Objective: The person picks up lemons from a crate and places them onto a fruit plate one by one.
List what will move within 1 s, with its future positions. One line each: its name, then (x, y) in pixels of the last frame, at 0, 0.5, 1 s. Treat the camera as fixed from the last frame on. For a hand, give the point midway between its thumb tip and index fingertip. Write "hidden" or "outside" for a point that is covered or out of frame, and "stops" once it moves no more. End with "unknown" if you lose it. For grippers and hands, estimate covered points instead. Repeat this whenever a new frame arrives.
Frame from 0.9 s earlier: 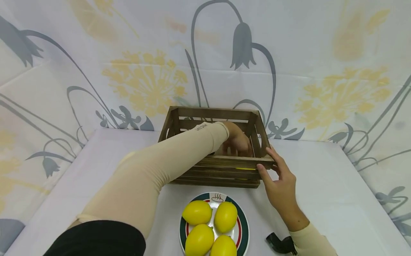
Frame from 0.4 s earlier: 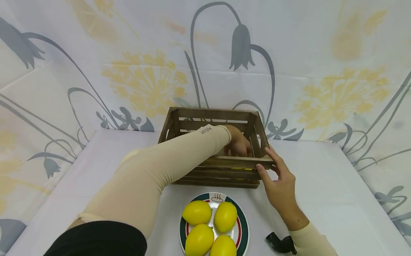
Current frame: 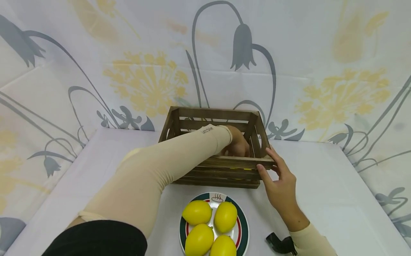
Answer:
left hand: (247, 166) (247, 165) (244, 151)

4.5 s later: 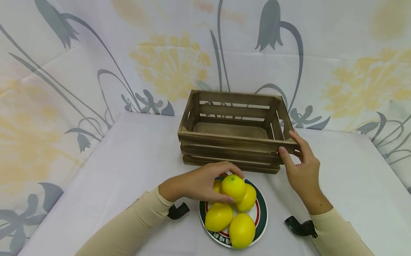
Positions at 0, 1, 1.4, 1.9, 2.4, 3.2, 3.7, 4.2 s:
yellow lemon: (233, 188) (235, 194) (236, 196) stops

